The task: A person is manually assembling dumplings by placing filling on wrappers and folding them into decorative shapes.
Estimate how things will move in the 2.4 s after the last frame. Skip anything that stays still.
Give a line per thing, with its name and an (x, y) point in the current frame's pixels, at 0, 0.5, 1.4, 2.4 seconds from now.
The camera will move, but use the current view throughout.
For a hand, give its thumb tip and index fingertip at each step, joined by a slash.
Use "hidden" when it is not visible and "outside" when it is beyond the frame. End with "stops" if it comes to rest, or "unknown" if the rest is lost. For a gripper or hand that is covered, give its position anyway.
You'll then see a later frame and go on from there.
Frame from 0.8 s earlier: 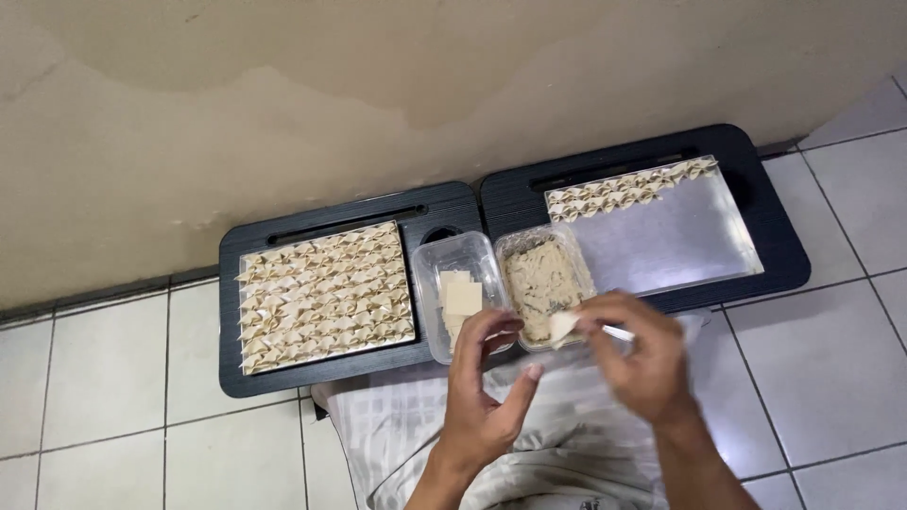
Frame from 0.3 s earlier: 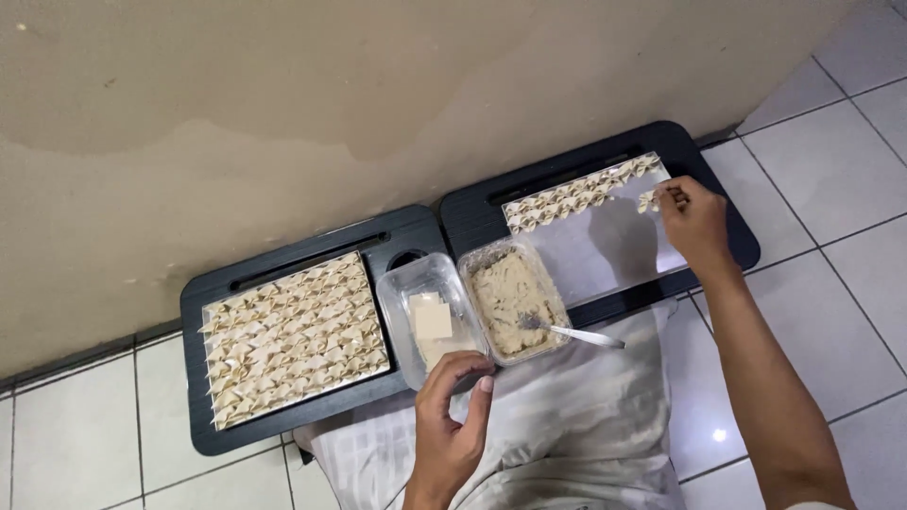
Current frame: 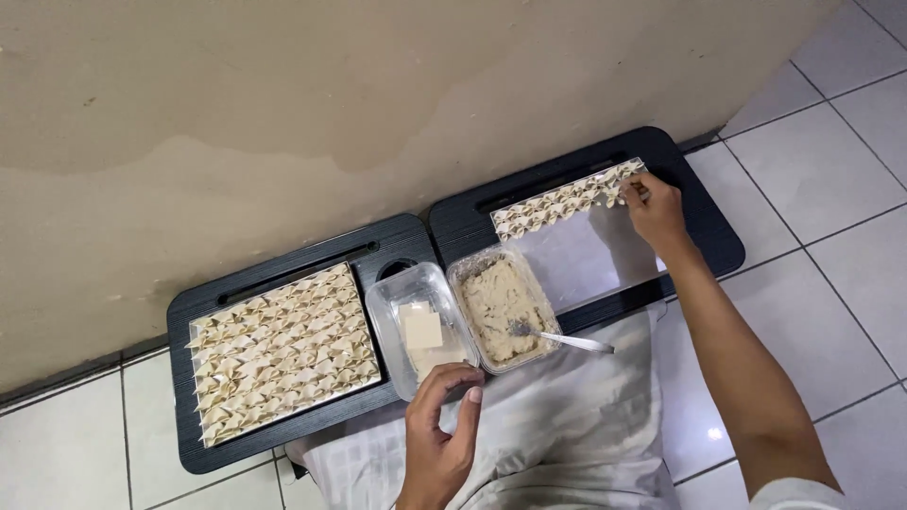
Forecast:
left hand: (479, 394)/(484, 382) (476, 397)/(482, 384) (454, 383)/(445, 350) (423, 373)/(408, 344)
right hand: (623, 188)/(623, 186) (618, 187)/(616, 184) (621, 244)/(622, 231) (447, 350)/(430, 316)

